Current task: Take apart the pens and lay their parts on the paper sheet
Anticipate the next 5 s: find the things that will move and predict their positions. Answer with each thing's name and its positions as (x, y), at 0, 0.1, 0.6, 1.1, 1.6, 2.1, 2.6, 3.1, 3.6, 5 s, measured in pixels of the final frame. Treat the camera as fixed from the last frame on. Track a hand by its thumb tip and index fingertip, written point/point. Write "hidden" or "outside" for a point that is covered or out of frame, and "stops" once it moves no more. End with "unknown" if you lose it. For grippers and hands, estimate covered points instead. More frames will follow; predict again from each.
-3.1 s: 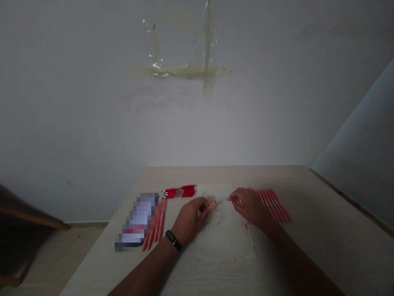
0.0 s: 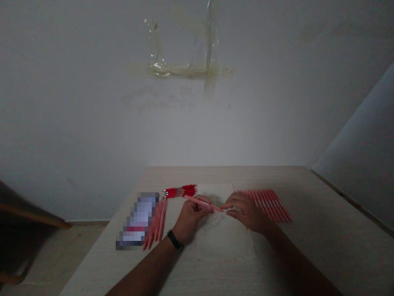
pink pen: (206, 205) (207, 206) (210, 207) (206, 203) (206, 203) (215, 199) (234, 195) (235, 195) (216, 203) (210, 205)
left hand: (214, 209)/(210, 206) (214, 210)/(211, 207) (215, 210)/(213, 208) (213, 208)/(211, 205) (214, 210)/(212, 206) (209, 203)/(205, 202) (216, 236)/(221, 215) (215, 237)/(220, 218) (215, 209)/(218, 203) (207, 201)/(210, 202)
right hand: (226, 213)/(221, 210) (225, 214)/(222, 212) (224, 212)/(223, 212) (225, 212)/(222, 210) (223, 214)/(221, 212) (231, 199)/(231, 199) (235, 193)/(236, 197) (236, 192)/(236, 196) (224, 205)/(224, 204) (228, 216)/(226, 212)

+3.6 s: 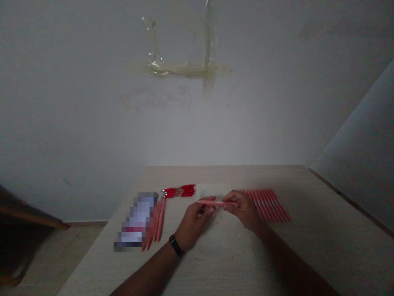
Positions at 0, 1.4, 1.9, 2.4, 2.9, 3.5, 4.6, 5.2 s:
pink pen: (215, 203) (209, 205) (216, 206) (279, 192) (284, 203) stops
pink pen barrel: (161, 221) (161, 221) (161, 221) (161, 221) (161, 221) (161, 221) (161, 221) (190, 205)
left hand: (214, 209)/(217, 203) (206, 201)/(209, 202) (214, 213)/(216, 202) (213, 218)/(218, 211) (214, 218)/(219, 213) (214, 219)/(218, 215) (184, 209)/(187, 199) (191, 209)/(190, 213)
right hand: (223, 205)/(223, 204) (227, 216)/(226, 212) (226, 217)/(224, 212) (283, 199)/(286, 200) (286, 203)/(288, 205) (287, 205)/(287, 207) (235, 200)/(238, 205) (231, 204)/(233, 208)

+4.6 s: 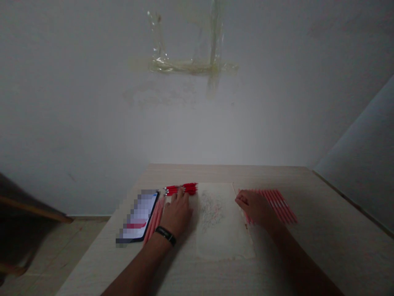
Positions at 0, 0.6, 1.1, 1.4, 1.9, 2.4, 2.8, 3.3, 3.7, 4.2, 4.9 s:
pink pen barrel: (163, 209) (194, 205) (211, 203) (217, 210) (220, 209) (218, 208) (217, 209) (215, 209) (213, 210) (208, 203) (207, 208)
pink pen front section: hidden hidden hidden hidden hidden hidden hidden hidden (225, 214) (233, 201) (230, 209)
white pen refill: hidden hidden hidden hidden hidden hidden hidden hidden hidden (223, 194) (216, 206)
left hand: (186, 208)/(189, 197) (193, 208)/(192, 211) (209, 202)/(204, 204) (213, 214)/(214, 213) (214, 211)/(213, 218) (213, 209)/(214, 211) (214, 210)/(214, 212) (214, 210)/(214, 212) (213, 210)/(213, 213) (208, 204)/(209, 204) (212, 209)/(213, 202)
right hand: (238, 200)/(240, 205) (233, 204)/(235, 208) (226, 206)/(226, 211) (226, 206)/(228, 214) (225, 210)/(226, 211) (227, 206)/(227, 210) (226, 206)/(227, 213) (224, 211)/(223, 212) (227, 217)/(216, 210) (236, 208)/(228, 201) (233, 212)/(224, 210)

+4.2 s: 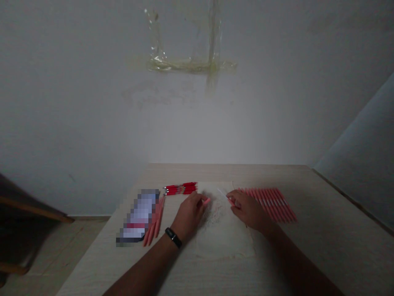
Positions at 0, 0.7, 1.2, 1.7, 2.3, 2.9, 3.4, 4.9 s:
pink pen barrel: (206, 201) (203, 206) (206, 213) stops
pink pen front section: (232, 200) (229, 208) (228, 200) (235, 195) (235, 199) (232, 203) (233, 203) (231, 204)
white pen refill: (222, 192) (215, 205) (217, 210) (220, 207) (217, 209) stops
left hand: (208, 203)/(208, 203) (212, 208)/(212, 201) (214, 216)/(215, 217) (212, 216)/(213, 217) (208, 214)/(210, 214) stops
right hand: (236, 207)/(227, 200) (232, 211)/(223, 208) (225, 205)/(221, 206) (236, 196)/(229, 197) (233, 200)/(232, 199) (229, 205)/(228, 204) (229, 206)/(229, 205) (238, 211)/(238, 210)

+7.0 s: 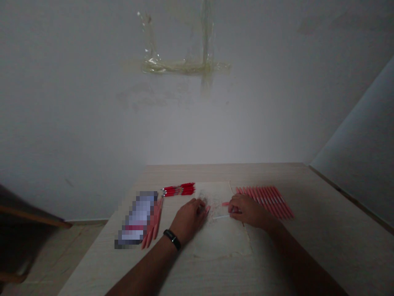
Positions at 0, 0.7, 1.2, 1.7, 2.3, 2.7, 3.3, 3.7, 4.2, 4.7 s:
pink pen barrel: (207, 210) (208, 211) (214, 214) (215, 214) (213, 212) (212, 212) (212, 211) (212, 210) stops
left hand: (206, 210)/(205, 210) (210, 213)/(208, 211) (214, 216)/(214, 216) (213, 217)/(214, 215) (211, 212)/(212, 215) (211, 213)/(212, 214) (210, 213)/(213, 215) (209, 213)/(213, 212) (208, 213)/(212, 213) (210, 211)/(212, 210)
right hand: (233, 214)/(232, 214) (230, 210)/(233, 212) (222, 213)/(221, 212) (223, 214)/(223, 214) (221, 213)/(222, 213) (220, 213)/(221, 213) (218, 213)/(218, 213) (218, 211)/(218, 211) (218, 212)/(219, 212) (224, 207)/(227, 209)

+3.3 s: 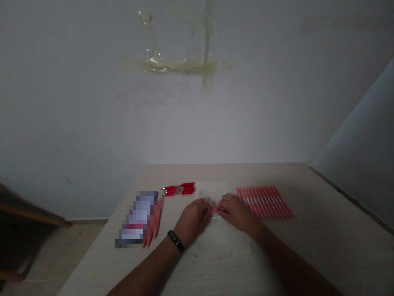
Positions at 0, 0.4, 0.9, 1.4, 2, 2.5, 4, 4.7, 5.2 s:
left hand: (210, 213)/(213, 215) (210, 212)/(213, 212) (209, 213)/(213, 213) (211, 211)/(212, 210) (212, 211)/(212, 211) (211, 212)/(212, 212) (207, 214)/(211, 214) (212, 208)/(208, 214) (212, 210)/(211, 207)
right hand: (218, 213)/(219, 213) (219, 211)/(219, 211) (219, 212)/(219, 212) (224, 207)/(227, 209) (224, 208)/(228, 210) (224, 206)/(227, 209) (218, 213)/(218, 213) (221, 213)/(223, 212) (227, 205)/(230, 206)

